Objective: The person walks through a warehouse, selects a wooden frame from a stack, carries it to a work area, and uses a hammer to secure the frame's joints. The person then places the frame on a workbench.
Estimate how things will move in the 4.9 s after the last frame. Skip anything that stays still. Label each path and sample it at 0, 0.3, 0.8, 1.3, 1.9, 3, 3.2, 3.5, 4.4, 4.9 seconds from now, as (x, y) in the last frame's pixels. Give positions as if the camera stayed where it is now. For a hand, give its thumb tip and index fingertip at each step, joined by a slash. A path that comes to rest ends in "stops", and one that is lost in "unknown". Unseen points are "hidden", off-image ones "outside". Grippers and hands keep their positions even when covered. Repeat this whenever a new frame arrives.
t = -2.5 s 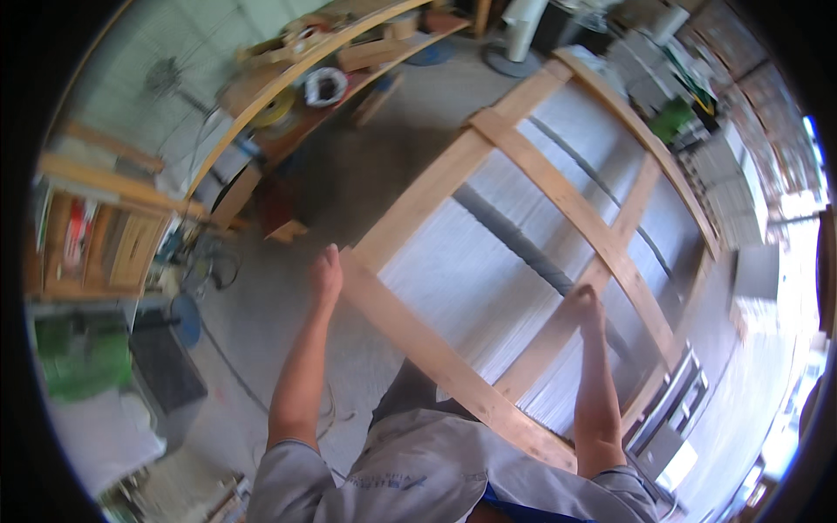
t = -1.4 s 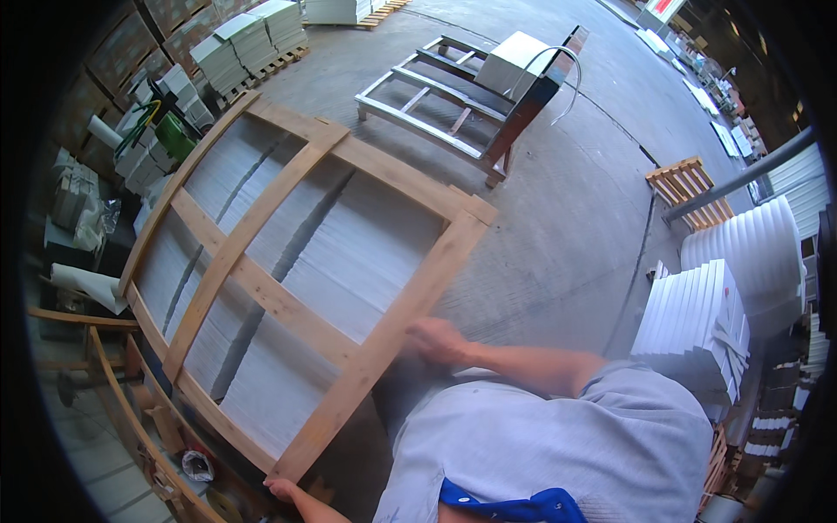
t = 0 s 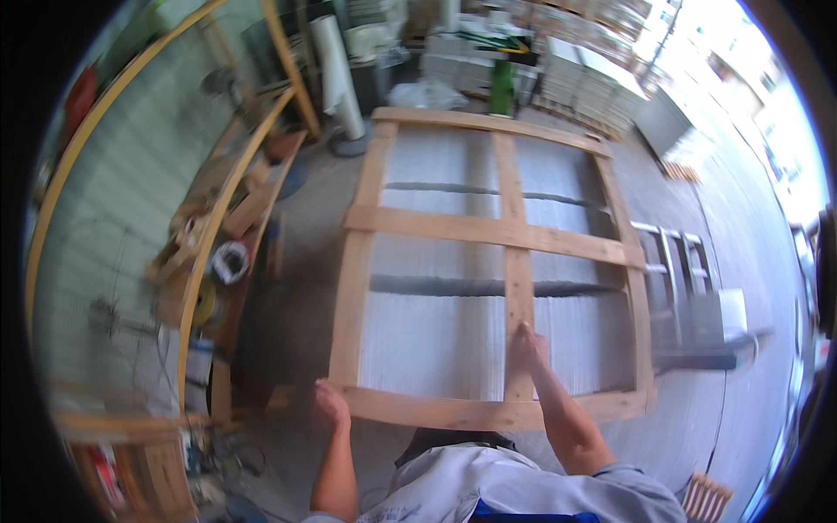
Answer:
left hand: (320, 380)/(326, 389) (322, 379)/(330, 389) (322, 375)/(329, 383) (317, 399)/(323, 403) (271, 444)/(276, 449) (246, 274)/(245, 281) (253, 231)/(251, 239) (277, 188)/(277, 196) (330, 115)/(326, 117) (407, 83)/(405, 88)
right hand: (526, 324)/(521, 343) (527, 319)/(530, 337) (520, 321)/(537, 319) (369, 366)/(384, 357) (362, 369)/(377, 377) (399, 316)/(407, 318) (376, 263)/(385, 262) (371, 200)/(379, 199) (419, 132)/(428, 139) (417, 137)/(424, 141)

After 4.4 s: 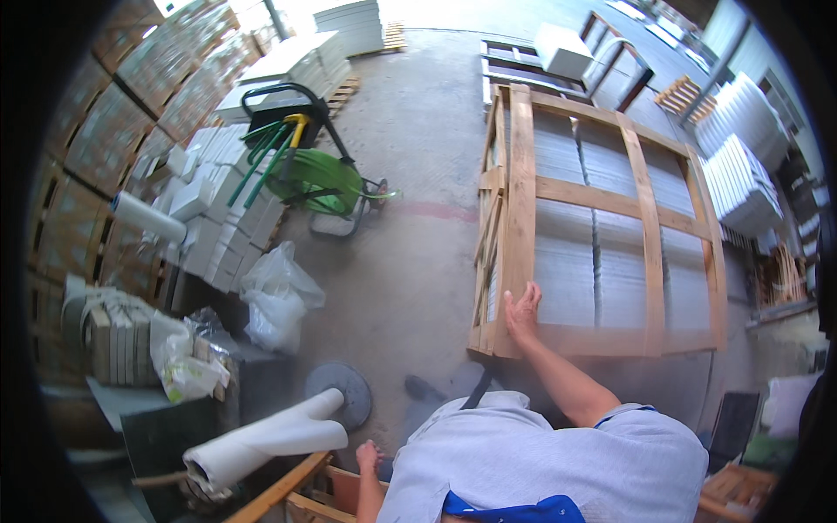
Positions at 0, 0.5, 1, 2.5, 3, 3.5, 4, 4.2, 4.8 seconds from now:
yellow claw hammer: (297, 131) (297, 131) (297, 131) (446, 203) (510, 362) (510, 374) stops
left hand: (370, 440)/(374, 446) (333, 314)/(339, 320) (284, 195)/(280, 202) (386, 209)/(384, 203) (486, 176)/(485, 178) (536, 191)/(529, 185) (529, 190)/(523, 190) (530, 193)/(521, 190) (535, 190)/(529, 183)
right hand: (509, 296)/(530, 283) (516, 300)/(536, 289) (517, 309)/(538, 296) (425, 172)/(423, 180) (494, 351)/(488, 355) (505, 372)/(501, 383) stops

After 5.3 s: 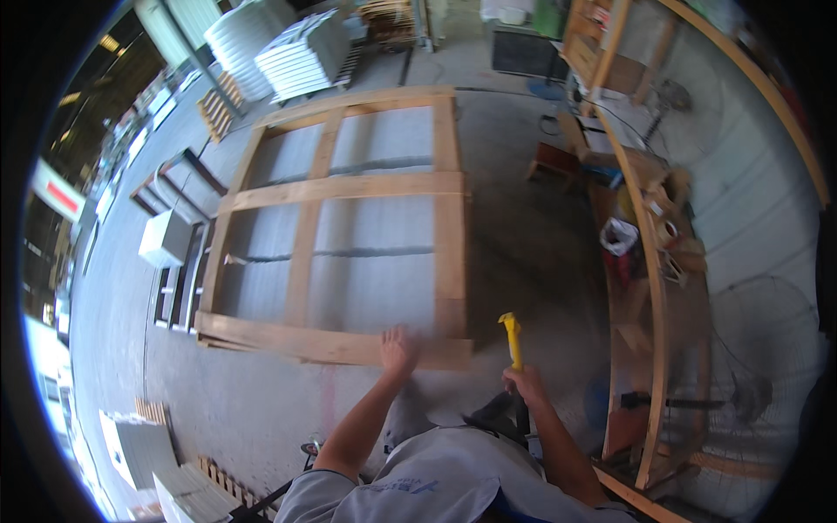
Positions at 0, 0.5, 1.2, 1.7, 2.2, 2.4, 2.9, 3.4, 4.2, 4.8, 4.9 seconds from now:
yellow claw hammer: (517, 366) (569, 423) (596, 340) (591, 258) (532, 99) (499, 57) (473, 81) (465, 83) (463, 78) (466, 96) (462, 94)
left hand: (415, 334)/(407, 329) (416, 336)/(411, 343) (421, 323)/(411, 318) (435, 144)/(422, 149) (437, 149)/(429, 157) (438, 152)/(428, 159) (438, 153)/(429, 157) (421, 126)/(423, 137) (417, 130)/(423, 142) (432, 146)/(429, 142) (430, 143)/(430, 143)
right hand: (509, 373)/(509, 377) (559, 431)/(563, 437) (592, 351)/(596, 356) (592, 274)/(593, 275) (535, 102)/(537, 107) (500, 59)/(505, 66) (477, 82)/(483, 84) (472, 82)/(477, 83) (466, 75)/(470, 77) (475, 93)/(474, 94) (471, 88)/(472, 93)

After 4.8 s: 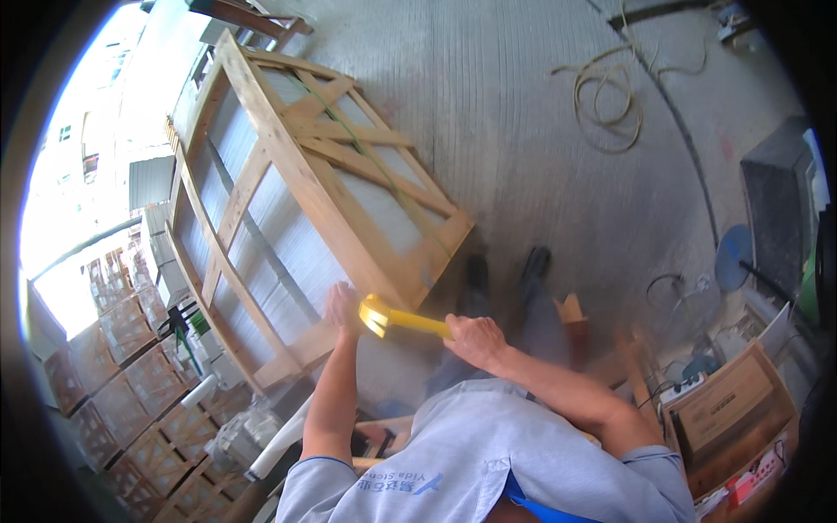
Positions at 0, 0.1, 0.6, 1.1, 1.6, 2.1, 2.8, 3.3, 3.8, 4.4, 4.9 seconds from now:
yellow claw hammer: (429, 326) (431, 318) (506, 201) (509, 121) (431, 40) (285, 81) (310, 46) (316, 66) (338, 30) (355, 34) (353, 49)
left hand: (351, 294)/(347, 292) (351, 290)/(349, 291) (358, 284)/(359, 288) (382, 230)/(345, 245) (388, 237)/(348, 255) (398, 239)/(356, 258) (399, 233)/(357, 253) (389, 245)/(351, 263) (285, 187)/(310, 197) (285, 206)/(301, 222) (277, 207)/(297, 218)
right hand: (446, 339)/(456, 328) (446, 335)/(457, 326) (499, 222)/(509, 226) (503, 136)/(514, 136) (415, 46)/(427, 44) (281, 86)/(289, 84) (307, 54)/(314, 50) (309, 80)/(318, 76) (323, 48)/(331, 50) (335, 53)/(338, 54) (335, 66)/(339, 68)

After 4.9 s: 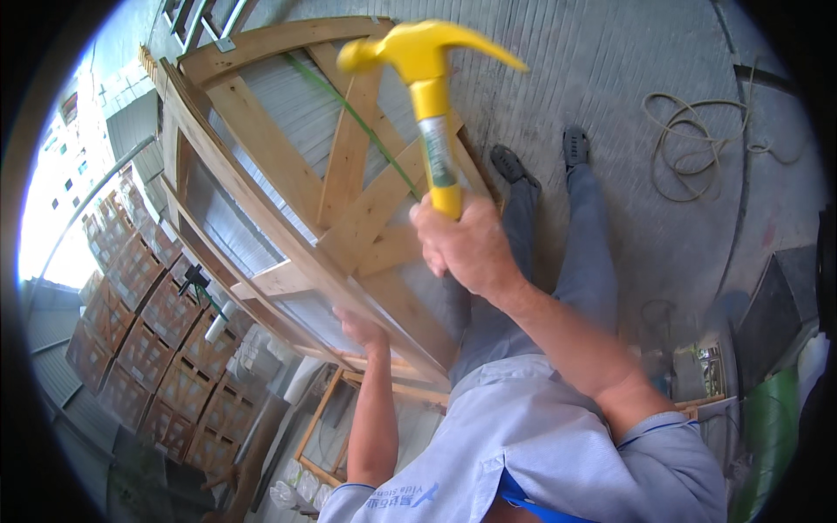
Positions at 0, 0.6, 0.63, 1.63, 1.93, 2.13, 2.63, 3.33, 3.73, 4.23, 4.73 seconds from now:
yellow claw hammer: (442, 177) (338, 268) (322, 301) (603, 208) (411, 283) (557, 230) (447, 256) (579, 145) (337, 11) (190, 33) outside
left hand: (336, 308)/(353, 297) (344, 305)/(354, 299) (344, 306)/(355, 299) (342, 304)/(353, 297) (345, 300)/(349, 299) (349, 297)/(353, 296) (354, 294)/(353, 293) (358, 292)/(374, 288) (337, 278)/(353, 274) (327, 258)/(343, 274) (265, 180)/(279, 183)
right hand: (416, 227)/(426, 245) (370, 320)/(386, 308) (361, 346)/(377, 330) (516, 252)/(520, 258) (406, 308)/(418, 321) (504, 267)/(506, 277) (446, 293)/(456, 297) (563, 173)/(572, 178) (345, 47)/(356, 43) (203, 50)/(208, 43) (212, 16)/(228, 10)

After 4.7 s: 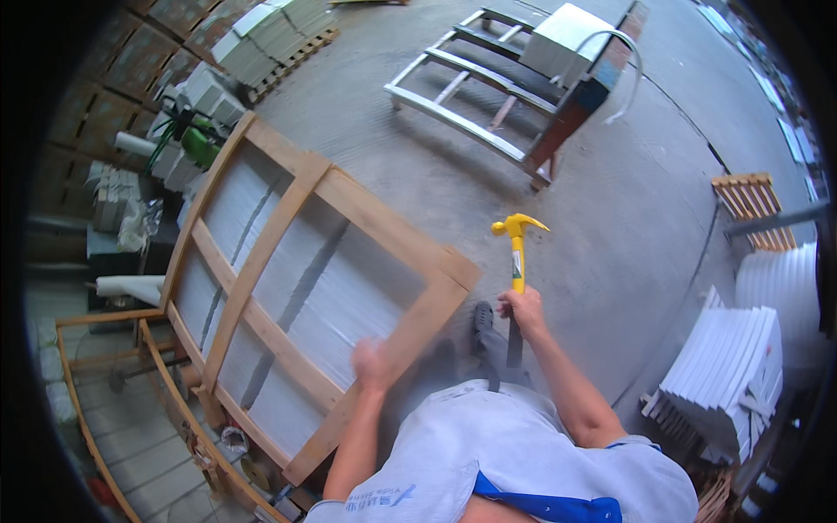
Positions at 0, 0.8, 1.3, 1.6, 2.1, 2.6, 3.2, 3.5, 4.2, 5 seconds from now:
wooden slat frame (crate lid): (239, 293) (227, 299) (226, 298) (207, 300) (223, 300) (232, 296) (239, 291) stops
yellow claw hammer: (518, 281) (505, 276) (502, 270) (508, 277) (500, 271) (501, 271) (514, 308) (489, 319) (483, 338) (465, 335)
left hand: (380, 341)/(374, 341) (402, 320)/(403, 340) (415, 317)/(413, 335) (395, 330)/(397, 348) (402, 315)/(403, 335) (403, 303)/(406, 323) (400, 301)/(402, 322) (400, 301)/(401, 317) (398, 297)/(388, 308) (376, 292)/(369, 301)
right hand: (505, 296)/(505, 298) (488, 286)/(487, 284) (486, 276)/(487, 280) (488, 292)/(488, 293) (485, 278)/(485, 280) (490, 280)/(491, 284) (502, 325)/(505, 331) (485, 333)/(493, 332) (471, 354)/(472, 363) (461, 344)/(456, 343)

